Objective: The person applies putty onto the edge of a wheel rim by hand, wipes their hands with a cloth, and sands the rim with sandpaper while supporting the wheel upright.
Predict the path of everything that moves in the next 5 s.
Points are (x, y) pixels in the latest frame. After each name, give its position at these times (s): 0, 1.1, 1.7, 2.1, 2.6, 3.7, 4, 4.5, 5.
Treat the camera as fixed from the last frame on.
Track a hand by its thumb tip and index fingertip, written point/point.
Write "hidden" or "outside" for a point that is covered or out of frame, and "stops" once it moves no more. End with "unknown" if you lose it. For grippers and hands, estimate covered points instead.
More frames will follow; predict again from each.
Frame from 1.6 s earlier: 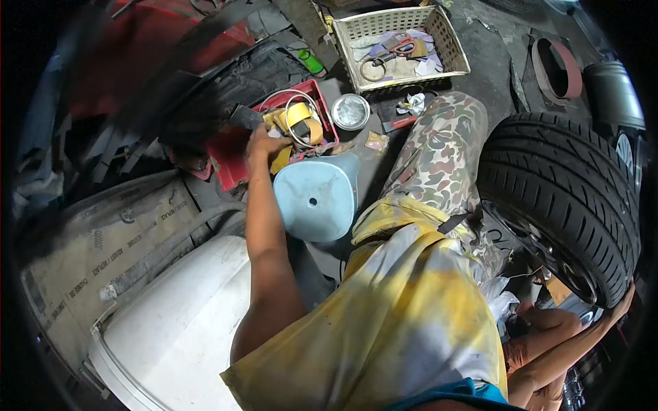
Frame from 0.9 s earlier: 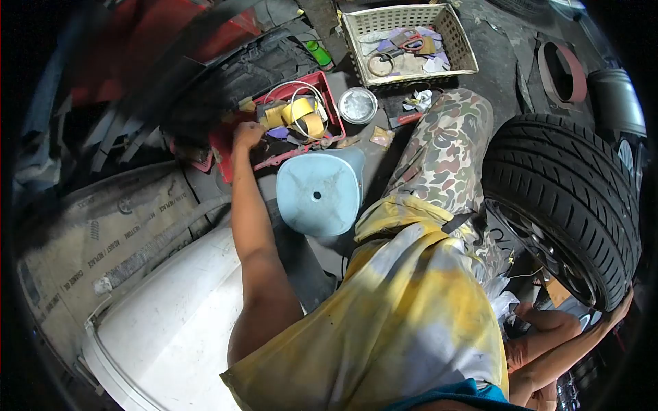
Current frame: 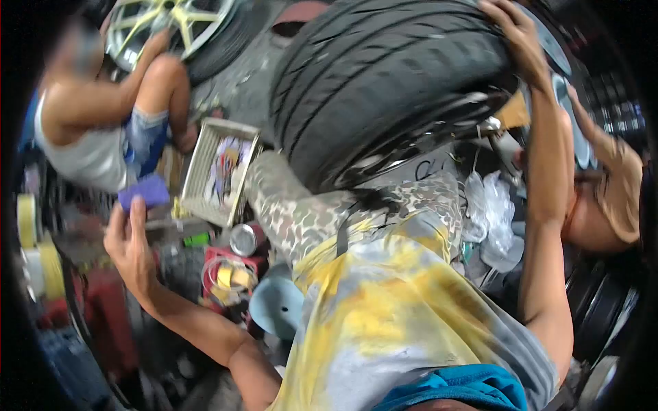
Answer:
black wheel with tire: (396, 92) (409, 87) (434, 89) (433, 89) (427, 94) (431, 96) (434, 96) (434, 99) (439, 99)
purple sandpaper piece: (145, 192) outside (535, 149) (510, 147) (525, 122) (489, 121) (484, 123) (501, 118) (507, 117)
left hand: (137, 197)/(140, 192) outside (465, 0)/(430, 1) (469, 0)/(437, 1) (453, 0)/(429, 0) (459, 1)/(456, 1) (470, 6)/(441, 11) (473, 7)/(445, 12) (481, 9)/(448, 13)
right hand: (486, 6)/(485, 15) outside (539, 148)/(535, 144) (516, 147)/(512, 141) (533, 133)/(536, 119) (504, 135)/(504, 128) (496, 136)/(497, 127) (513, 135)/(512, 124) (515, 134)/(515, 120)

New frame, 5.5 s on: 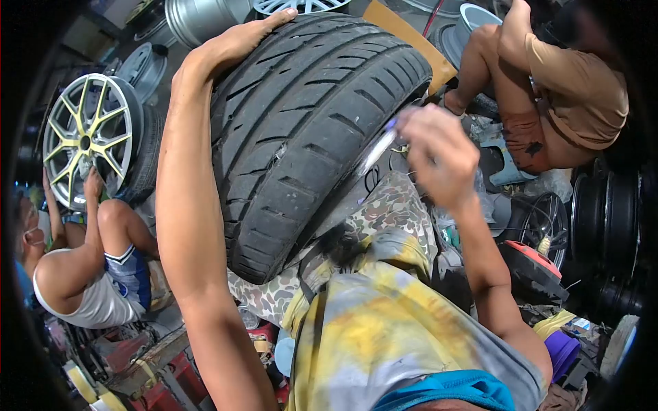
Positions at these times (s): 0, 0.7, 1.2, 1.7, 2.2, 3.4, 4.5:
purple sandpaper piece: (393, 124) (366, 157) (395, 120) (385, 134) (367, 159) (367, 164) (462, 145)
left hand: (266, 19)/(282, 11) (291, 13)/(278, 30) (293, 13)/(273, 35) (282, 16)/(277, 26) (292, 14)/(279, 27) (291, 15)/(274, 26) (288, 15)/(275, 37)
right hand: (411, 142)/(404, 127) (390, 165)/(383, 160) (414, 134)/(406, 122) (402, 147)/(393, 136) (381, 184)/(372, 176) (373, 186)/(376, 183) (468, 133)/(467, 135)

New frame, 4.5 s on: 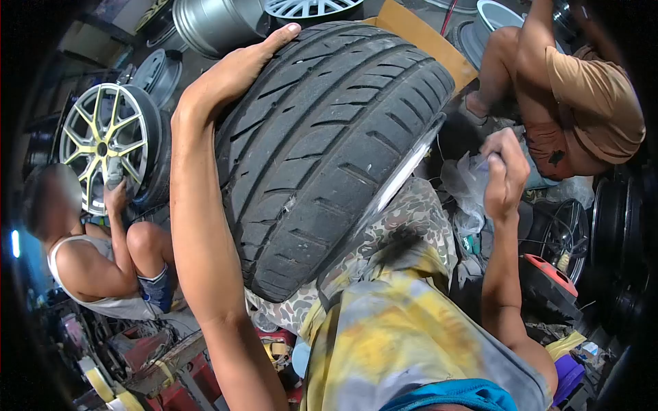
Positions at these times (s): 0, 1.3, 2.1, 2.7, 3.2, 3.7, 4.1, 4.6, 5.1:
black wheel with tire: (327, 156) (324, 152) (271, 119) (282, 119) (317, 133) (321, 163) (330, 174) (330, 176) (325, 179)
purple sandpaper piece: (485, 164) (485, 64) outside outside (425, 18) (434, 13) (512, 79) (470, 163) (402, 217)
left hand: (294, 27)/(284, 48) (278, 20)/(275, 36) (170, 54)/(173, 57) (195, 35)/(199, 35) (257, 36)/(234, 30) (245, 67)/(230, 85) (261, 64)/(237, 94) (259, 82)/(242, 110) (259, 82)/(239, 116)
right hand: (492, 153)/(491, 154) (499, 51)/(485, 38) outside outside (428, 10)/(422, 3) (439, 9)/outside (510, 70)/(516, 58) (477, 166)/(475, 150) (404, 217)/(400, 198)

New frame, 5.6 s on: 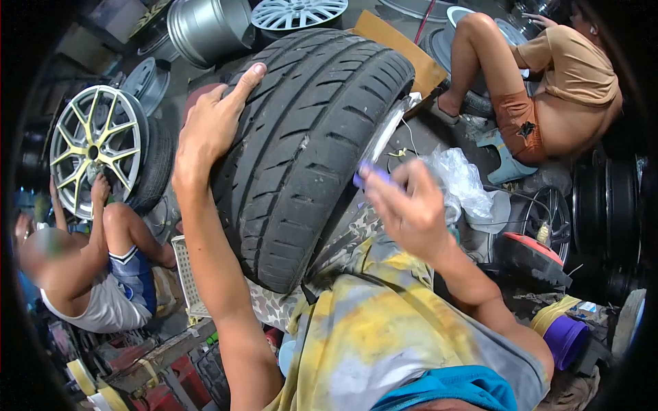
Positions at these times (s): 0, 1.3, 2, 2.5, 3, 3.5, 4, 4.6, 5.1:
purple sandpaper piece: (370, 177) (378, 163) (403, 107) (396, 112) (405, 107) (407, 111) (397, 112) (382, 162) (363, 190)
right hand: (371, 190)/(368, 169) (383, 176)/(377, 158) (412, 119)/(407, 110) (407, 117)/(405, 109) (414, 117)/(408, 107) (416, 118)/(409, 105) (409, 114)/(405, 106) (386, 161)/(376, 155) (377, 189)/(368, 185)

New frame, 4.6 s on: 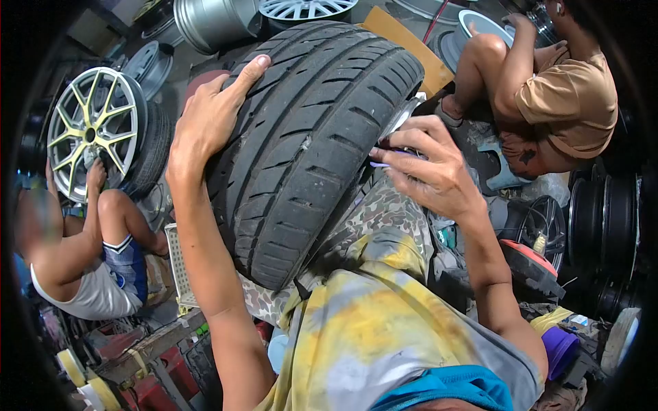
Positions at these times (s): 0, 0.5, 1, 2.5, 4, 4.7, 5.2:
black wheel with tire: (308, 151) (310, 153) (311, 152) (314, 140) (304, 166) (294, 150) (300, 134)
purple sandpaper piece: (389, 161) (367, 189) (394, 131) (402, 119) (403, 254) (409, 39) (412, 42)
left hand: (258, 59)/(237, 92) (260, 61)/(237, 93) (260, 59)/(239, 90) (250, 65)/(237, 90) (212, 132)/(206, 145) (219, 87)/(206, 121) (225, 58)/(206, 86)
right hand: (392, 161)/(383, 153) (382, 189)/(373, 184) (403, 148)/(404, 140) (413, 127)/(410, 120) (411, 250)/(421, 239) (419, 38)/(409, 38) (417, 34)/(405, 39)

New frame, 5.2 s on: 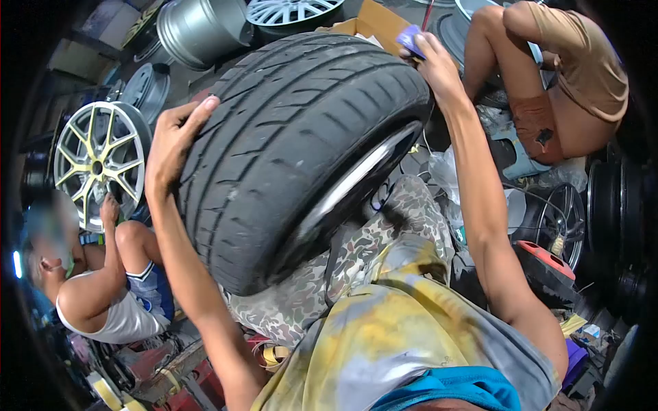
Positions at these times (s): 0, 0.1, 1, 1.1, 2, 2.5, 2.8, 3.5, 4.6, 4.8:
black wheel with tire: (303, 162) (306, 160) (317, 199) (319, 201) (322, 211) (293, 189) (305, 190) (311, 203) (302, 207) (298, 205)
purple sandpaper piece: (412, 41) (442, 63) (393, 240) (397, 236) (479, 128) (405, 15) (453, 51) (411, 137) (480, 167) (457, 191)
left hand: (210, 96)/(198, 124) (209, 98)/(198, 118) (205, 139)/(206, 134) (206, 139)/(210, 135) (228, 168)/(204, 115) (224, 187)/(175, 161) (249, 183)/(184, 160) (258, 179)/(187, 155) stops
right hand: (417, 33)/(404, 39) (445, 58)/(431, 60) (407, 236)/(396, 234) (413, 233)/(404, 230) (485, 134)/(473, 127) (416, 19)/(399, 15) (457, 61)/(444, 54) (418, 143)/(410, 132) (487, 168)/(477, 166) (455, 186)/(456, 183)

